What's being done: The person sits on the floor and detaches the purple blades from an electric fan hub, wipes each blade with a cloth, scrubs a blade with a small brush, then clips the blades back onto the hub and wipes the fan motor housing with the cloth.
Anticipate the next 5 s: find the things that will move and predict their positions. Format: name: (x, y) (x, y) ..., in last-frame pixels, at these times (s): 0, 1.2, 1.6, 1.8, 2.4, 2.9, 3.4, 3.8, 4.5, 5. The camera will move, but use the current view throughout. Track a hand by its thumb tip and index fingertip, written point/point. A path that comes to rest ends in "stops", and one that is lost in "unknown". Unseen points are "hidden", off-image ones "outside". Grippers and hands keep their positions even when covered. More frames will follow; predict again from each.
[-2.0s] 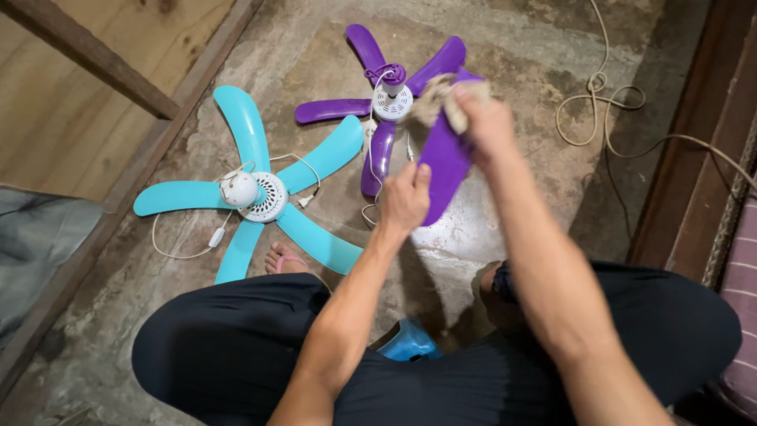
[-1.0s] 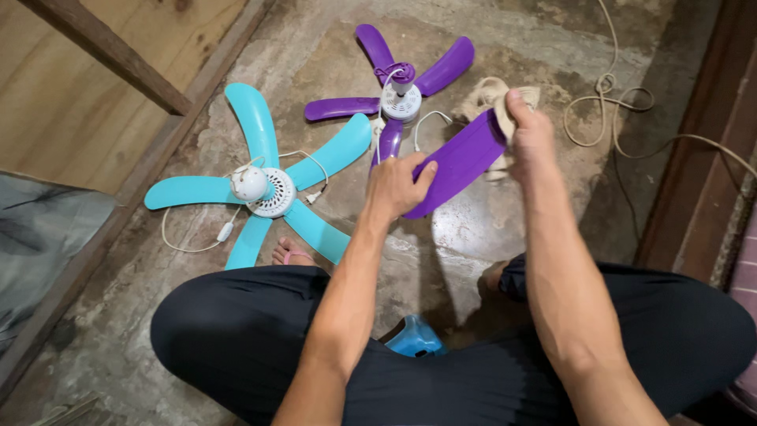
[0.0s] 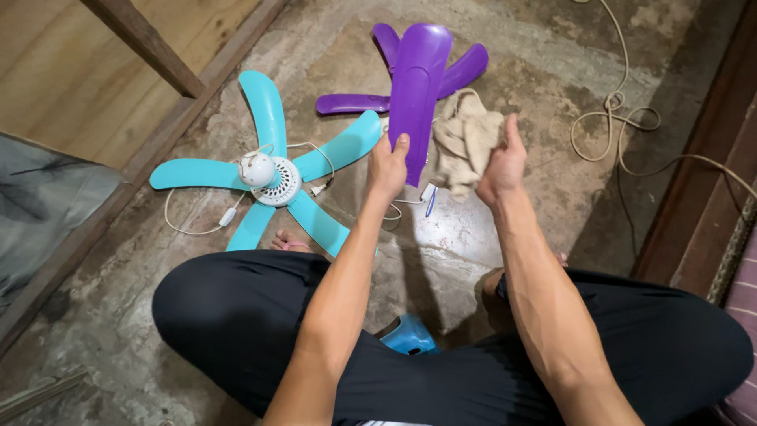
detached purple fan blade: (416, 101) (439, 111) (456, 143) (440, 125) (428, 128) (439, 138) (434, 151) (448, 156) (430, 168) (431, 92)
beige cloth: (466, 140) (443, 172) (488, 134) (444, 184) (452, 129) (478, 129) (463, 131) (483, 142) (484, 176) (459, 159)
left hand: (405, 133)/(406, 127) (423, 150)/(422, 154) (435, 169)/(439, 178) (419, 159)/(422, 161) (414, 155)/(419, 164) (423, 162)/(423, 168) (428, 165)/(430, 174) (436, 169)/(437, 179) (409, 170)/(404, 174) (393, 122)/(378, 114)
right hand: (506, 116)/(467, 111) (442, 127)/(435, 127) (496, 97)/(487, 107) (456, 118)/(447, 139) (464, 115)/(469, 108) (506, 110)/(481, 110) (469, 118)/(491, 109) (485, 117)/(487, 116) (473, 157)/(469, 140) (475, 134)/(476, 117)

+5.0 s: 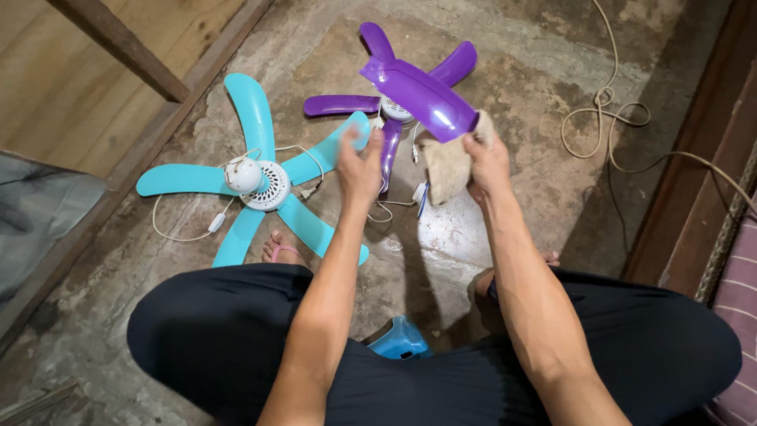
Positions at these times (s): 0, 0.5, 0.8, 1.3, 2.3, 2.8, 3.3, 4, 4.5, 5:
detached purple fan blade: (420, 97) (385, 122) (416, 142) (454, 186) (471, 169) (465, 150) (367, 89) (389, 91) (382, 102) (422, 100)
beige cloth: (451, 163) (439, 215) (479, 146) (478, 119) (473, 143) (475, 170) (361, 158) (399, 136) (401, 137) (420, 141)
left hand: (381, 129)/(366, 121) (375, 132)/(381, 130) (396, 149)/(394, 141) (442, 189)/(439, 187) (444, 174)/(439, 181) (421, 157)/(451, 165) (331, 136)/(363, 123) (368, 138)/(397, 126) (366, 134)/(405, 122) (393, 145)/(417, 137)
right hand: (466, 138)/(467, 121) (422, 185)/(421, 188) (522, 114)/(489, 107) (476, 112)/(489, 102) (509, 114)/(473, 113) (532, 112)/(498, 124) (361, 186)/(358, 149) (384, 165)/(405, 122) (389, 169)/(411, 125) (410, 151)/(451, 112)

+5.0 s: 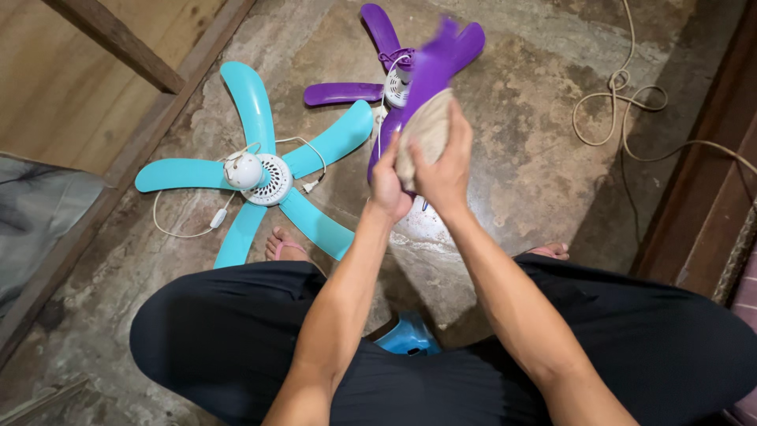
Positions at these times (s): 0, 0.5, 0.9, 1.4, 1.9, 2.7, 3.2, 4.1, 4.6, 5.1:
detached purple fan blade: (426, 89) (443, 161) (443, 160) (445, 162) (425, 139) (394, 109) (399, 99) (388, 121) (407, 135) (405, 134)
beige cloth: (423, 133) (473, 115) (477, 118) (472, 125) (473, 146) (467, 185) stops
white and blue toothbrush: (425, 204) (425, 204) (425, 204) (425, 204) (425, 204) (445, 157) (433, 155) (280, 297) (378, 238) (429, 179)
left hand: (396, 138)/(420, 129) (422, 154)/(450, 170) (424, 156)/(453, 171) (422, 153)/(453, 164) (400, 147)/(422, 153) (369, 128)/(405, 125) (370, 116)/(408, 116) (344, 142)/(393, 136) (365, 146)/(407, 149) (364, 144)/(410, 149)
right hand: (414, 145)/(456, 102) (480, 94)/(477, 95) (498, 97)/(484, 105) (489, 99)/(476, 101) (499, 120)/(487, 128) (426, 196)/(429, 183) (427, 196)/(441, 178) (426, 162)/(438, 162) (451, 126)/(458, 141) (455, 123)/(467, 143)

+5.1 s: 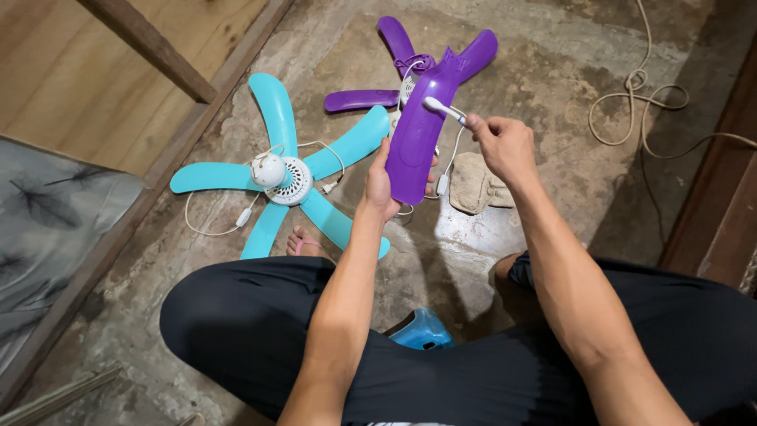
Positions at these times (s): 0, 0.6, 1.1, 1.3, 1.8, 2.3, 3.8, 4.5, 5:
detached purple fan blade: (421, 128) (422, 129) (424, 127) (426, 129) (433, 134) (457, 142) (400, 174) (407, 170) (407, 171)
white and blue toothbrush: (457, 116) (457, 117) (454, 132) (455, 126) (474, 100) (517, 84) (443, 137) (450, 128) (438, 136)
left hand: (382, 136)/(426, 143) (383, 136)/(425, 142) (383, 136)/(426, 141) (385, 136)/(427, 143) (393, 138)/(432, 145) (424, 149)/(442, 149) (417, 172)/(396, 118) (422, 175)/(407, 124) (420, 173)/(405, 124)
right hand: (470, 117)/(481, 138) (472, 118)/(482, 141) (467, 136)/(474, 153) (470, 127)/(478, 146) (491, 106)/(492, 126) (485, 108)/(488, 125) (460, 137)/(471, 157) (463, 128)/(468, 148) (453, 138)/(464, 159)

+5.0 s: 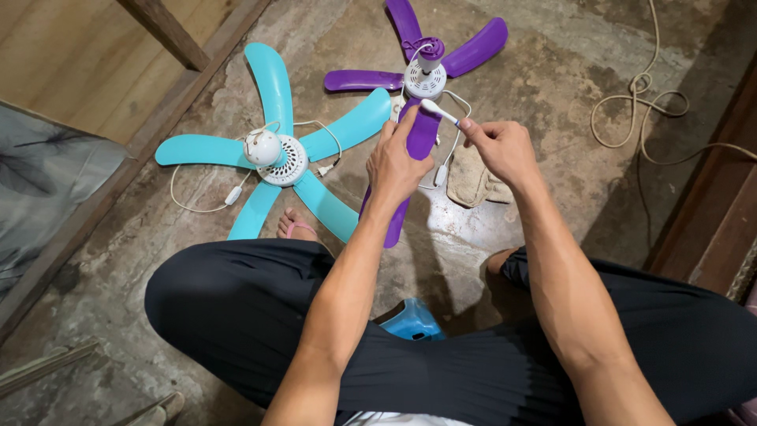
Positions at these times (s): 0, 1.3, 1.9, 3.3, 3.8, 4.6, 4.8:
detached purple fan blade: (414, 154) (411, 174) (411, 176) (403, 152) (412, 156) (419, 171) (419, 171)
white and blue toothbrush: (451, 118) (451, 117) (452, 123) (434, 147) (436, 181) (439, 150) (438, 159)
left hand: (427, 158)/(414, 104) (419, 139)/(418, 117) (419, 139)/(418, 119) (367, 110)/(390, 102) (385, 110)/(408, 107) (402, 124)/(422, 122) (403, 122)/(424, 122)
right hand: (463, 122)/(472, 146) (465, 119)/(476, 137) (467, 124)/(480, 144) (446, 147)/(464, 152) (446, 180)/(468, 182) (452, 150)/(476, 157) (450, 158)/(474, 163)

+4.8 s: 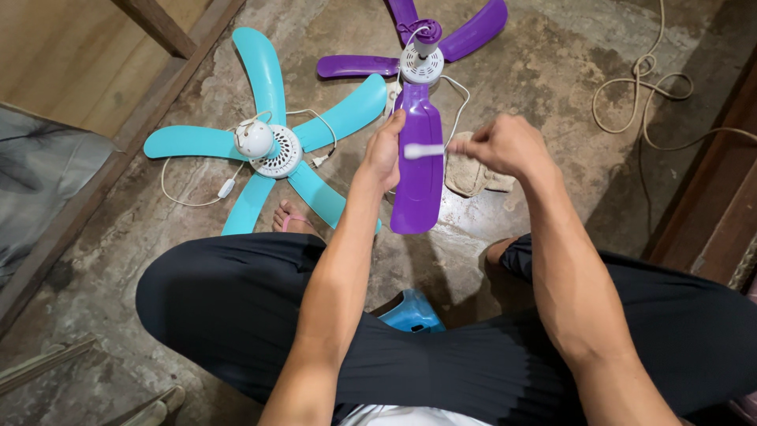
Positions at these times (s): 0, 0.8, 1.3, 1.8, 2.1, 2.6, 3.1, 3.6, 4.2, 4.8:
detached purple fan blade: (418, 162) (417, 174) (415, 173) (409, 127) (418, 98) (446, 63) (448, 39) (452, 57) (442, 120) (426, 124)
beige cloth: (473, 172) (473, 172) (473, 172) (473, 172) (473, 172) (485, 145) (495, 91) (467, 83) (520, 81) (493, 93)
white and blue toothbrush: (438, 149) (441, 147) (448, 130) (487, 115) (461, 182) (439, 192) stops
left hand: (401, 112)/(422, 111) (410, 122)/(433, 128) (405, 116)/(435, 125) (388, 113)/(380, 106) (375, 109)/(383, 107) (423, 109)/(414, 101) (443, 104)/(429, 93) (431, 138)/(442, 119) (411, 121)/(410, 165) (396, 111)/(388, 132)
right hand: (450, 149)/(475, 153) (454, 148)/(479, 149) (459, 136)/(480, 149) (488, 143)/(483, 137) (460, 194)/(460, 193) (477, 178)/(492, 155) (516, 106)/(500, 98) (452, 115)/(457, 92) (508, 98)/(505, 77) (491, 117)/(487, 91)

